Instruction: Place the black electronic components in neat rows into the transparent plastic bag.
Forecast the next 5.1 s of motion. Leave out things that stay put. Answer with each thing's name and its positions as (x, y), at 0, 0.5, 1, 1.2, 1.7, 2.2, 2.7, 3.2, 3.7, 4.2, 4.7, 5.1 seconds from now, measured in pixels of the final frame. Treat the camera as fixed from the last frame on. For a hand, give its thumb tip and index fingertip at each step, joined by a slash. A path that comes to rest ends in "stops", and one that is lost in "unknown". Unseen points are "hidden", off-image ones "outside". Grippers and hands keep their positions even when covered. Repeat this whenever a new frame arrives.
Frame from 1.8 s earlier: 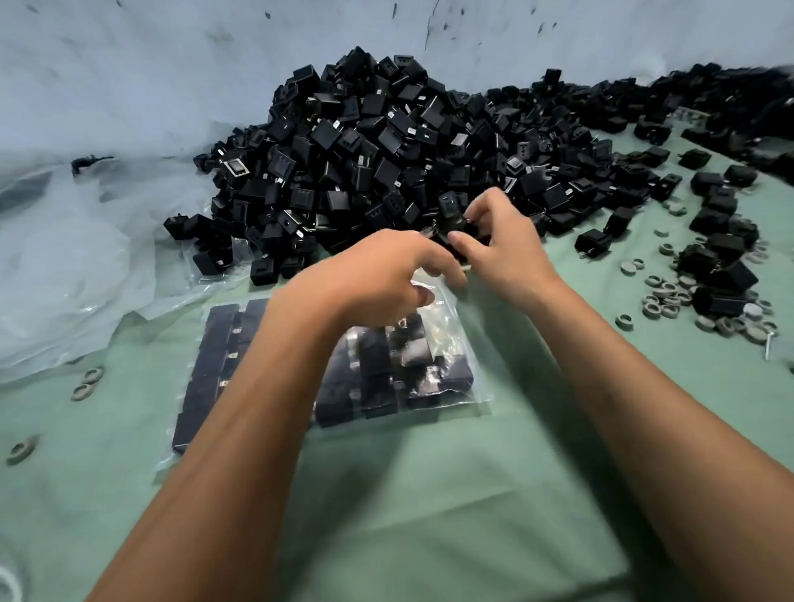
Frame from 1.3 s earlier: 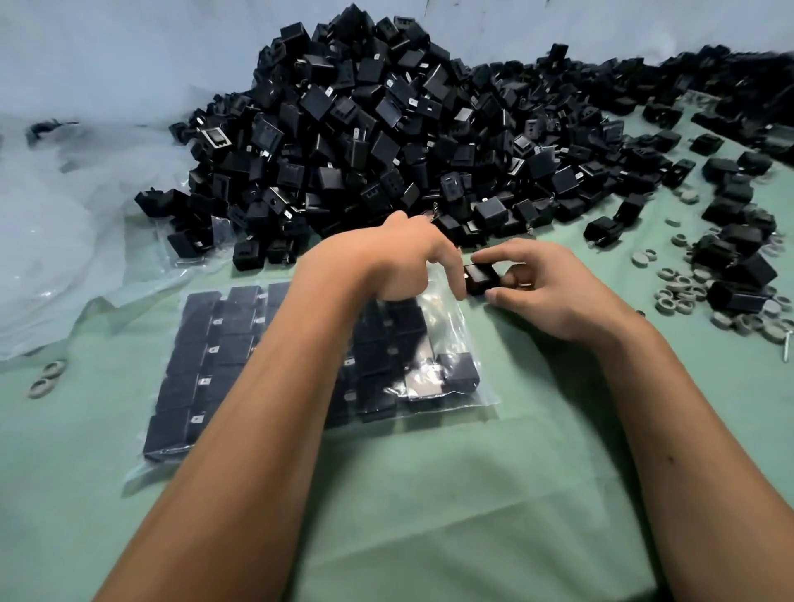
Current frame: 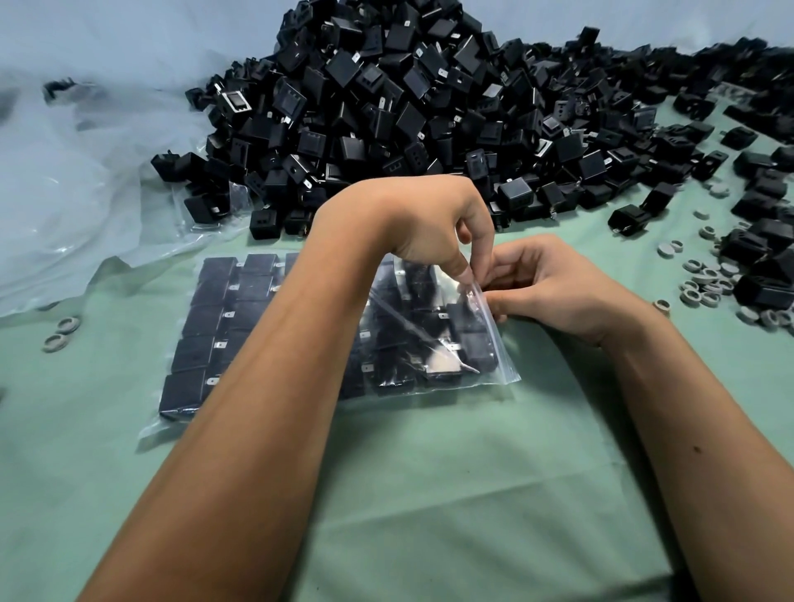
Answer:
black plug component: (515, 195) (515, 195) (515, 195) (515, 192) (527, 208) (507, 240) (478, 282) (466, 291) (460, 295) stops
left hand: (469, 282)/(479, 278) (470, 282)/(480, 279) (472, 281)/(480, 280) (471, 278)/(485, 275) (455, 267)/(487, 270) (461, 269)/(478, 269) (458, 264)/(474, 261) (458, 262)/(472, 259) (458, 266)/(475, 261) (452, 266)/(466, 249) (417, 295)/(403, 265) (417, 299)/(403, 267)
right hand: (470, 304)/(462, 293) (459, 301)/(462, 298) (494, 257)/(493, 261) (498, 237)/(503, 199) (509, 233)/(519, 228) (481, 257)/(495, 228) (476, 298)/(464, 262) (468, 288)/(455, 263) (451, 284)/(443, 276) (452, 284)/(452, 273) (467, 275)/(466, 271) (471, 268)/(465, 268)

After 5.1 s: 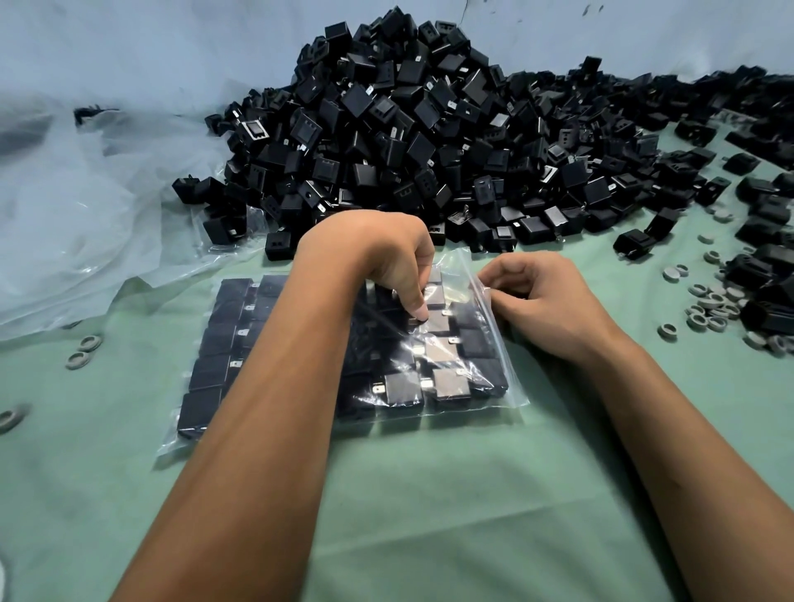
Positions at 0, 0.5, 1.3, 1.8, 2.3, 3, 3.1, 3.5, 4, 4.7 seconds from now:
black plug component: (502, 238) (502, 249) (528, 264) (492, 276) (470, 287) (461, 292) stops
left hand: (426, 321)/(413, 290) (424, 321)/(413, 291) (450, 260)/(484, 264) (461, 281)/(473, 276) (461, 257)/(474, 250) (420, 287)/(415, 267) (420, 287)/(414, 267) (419, 287)/(413, 268) (419, 287)/(417, 266) (455, 251)/(486, 262)
right hand: (479, 291)/(474, 291) (491, 268)/(498, 222) (496, 265)/(513, 254) (481, 293)/(481, 258) (464, 293)/(462, 266) (475, 284)/(475, 272) (472, 287)/(473, 275) (479, 280)/(477, 276) (504, 250)/(487, 251) (491, 244)/(500, 213)

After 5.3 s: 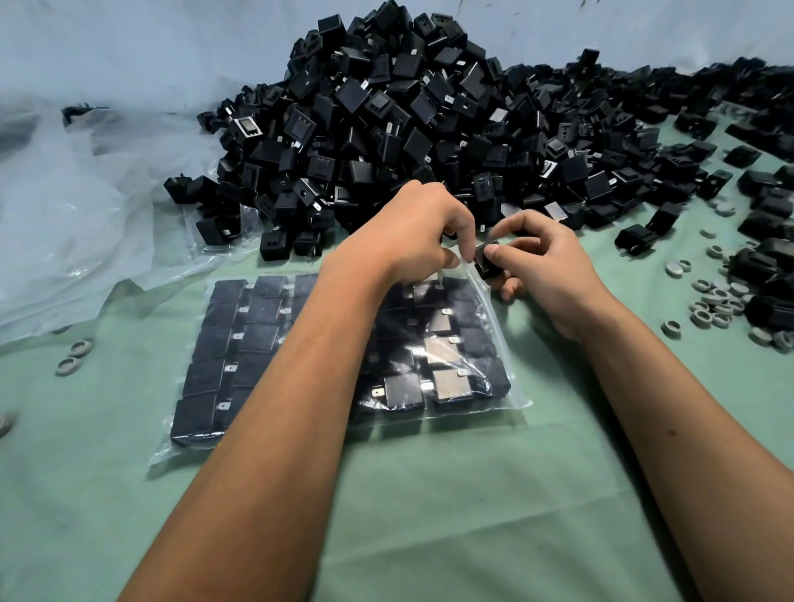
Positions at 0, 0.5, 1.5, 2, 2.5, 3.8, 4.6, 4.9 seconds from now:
black plug component: (489, 261) (485, 265) (466, 272) (459, 272) stops
left hand: (456, 261)/(473, 256) (455, 261)/(471, 254) (442, 242)/(453, 240) (441, 243)/(452, 242) (429, 230)/(449, 239) (449, 259)/(453, 247) (440, 258)/(443, 244) (427, 262)/(426, 253)
right hand: (487, 253)/(492, 250) (479, 253)/(476, 255) (468, 263)/(466, 260) (464, 261)/(461, 255) (443, 267)/(446, 251) (468, 262)/(478, 245) (459, 258)/(472, 250) (479, 237)/(479, 236)

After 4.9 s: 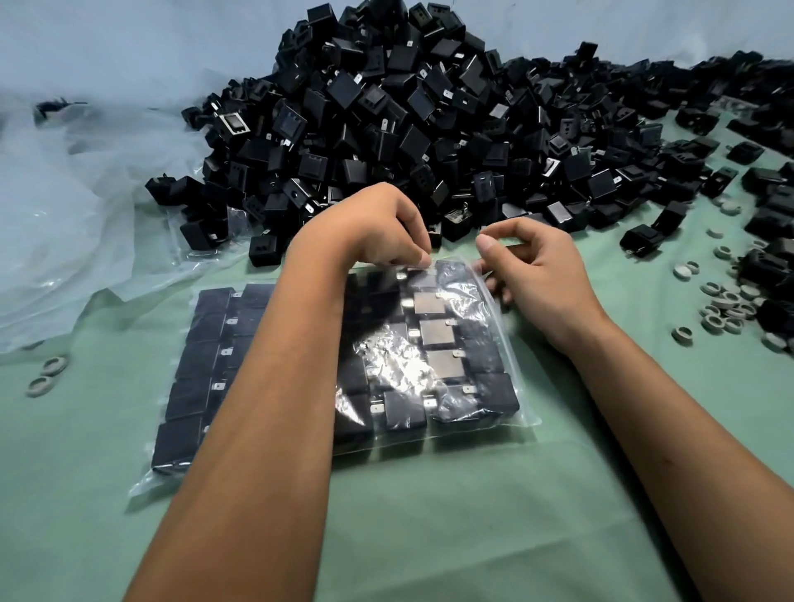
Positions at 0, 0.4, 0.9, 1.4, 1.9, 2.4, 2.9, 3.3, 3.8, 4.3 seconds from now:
transparent plastic bag of components: (347, 362) (349, 362) (355, 364) (363, 366) (366, 369) (354, 369) stops
black plug component: hidden hidden (527, 228) (527, 250) (521, 253) (492, 285) (476, 305) (460, 311) (431, 316) hidden
left hand: (427, 267)/(426, 257) (450, 258)/(421, 264) (451, 267)/(442, 254) (444, 260)/(498, 273) (461, 269)/(493, 280) (466, 295)/(479, 278) (471, 282)/(482, 270) stops
right hand: (481, 240)/(481, 239) (463, 263)/(477, 244) (512, 247)/(515, 211) (512, 246)/(509, 236) (501, 266)/(516, 237) (501, 311)/(484, 278) (477, 306)/(468, 284) (493, 275)/(476, 259) (497, 260)/(465, 233) (517, 245)/(517, 205)

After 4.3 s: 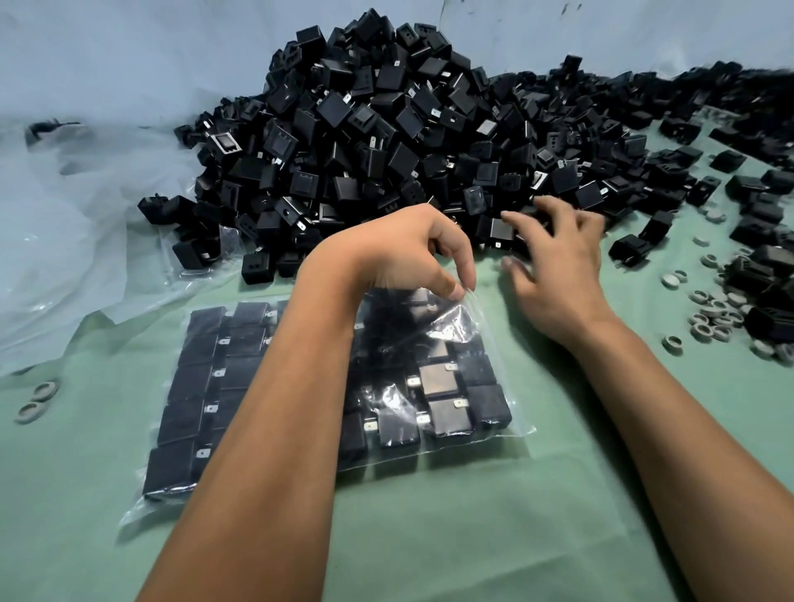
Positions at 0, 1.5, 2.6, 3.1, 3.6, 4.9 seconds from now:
black plug component: (499, 231) (472, 300) (435, 321) (435, 321) hidden hidden
black plug component: hidden hidden (493, 240) (488, 251) (502, 258) (434, 338)
left hand: (462, 297)/(471, 285) (454, 291)/(464, 282) (463, 277)/(470, 271) (440, 264)/(478, 266) (457, 295)/(469, 291) (463, 292)/(467, 280)
right hand: (507, 258)/(506, 218) (476, 320)/(463, 285) (487, 260)/(489, 212) (471, 278)/(472, 240) (512, 241)/(488, 248) (490, 267)/(462, 266)

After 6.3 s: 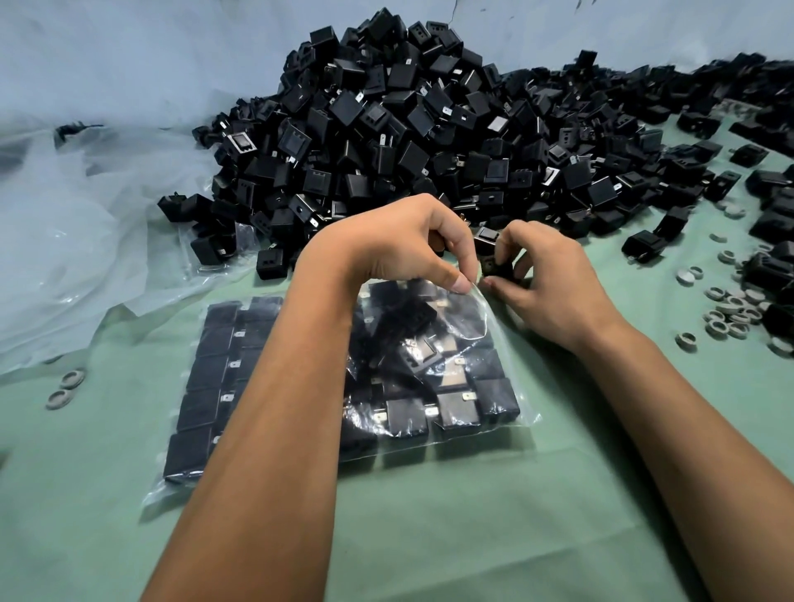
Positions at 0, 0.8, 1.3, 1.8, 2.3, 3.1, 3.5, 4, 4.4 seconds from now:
black plug component: (498, 268) (484, 296) (460, 319) (424, 329) stops
black plug component: (488, 240) (488, 240) (488, 240) (488, 240) (499, 271) (466, 307) (434, 312) (416, 315) (416, 315)
left hand: (474, 292)/(478, 281) (468, 289)/(471, 280) (468, 289)/(471, 280) (466, 290)/(470, 279) (467, 289)/(470, 280) (387, 187)/(384, 196) (324, 199)/(321, 188) (343, 235)/(343, 217) (381, 191)/(375, 179)
right hand: (481, 282)/(499, 261) (492, 299)/(479, 289) (496, 267)/(474, 252) (510, 247)/(502, 238) (485, 289)/(501, 271) (486, 287)/(477, 267) (480, 268)/(454, 251) (488, 256)/(469, 248) (507, 230)/(502, 219)

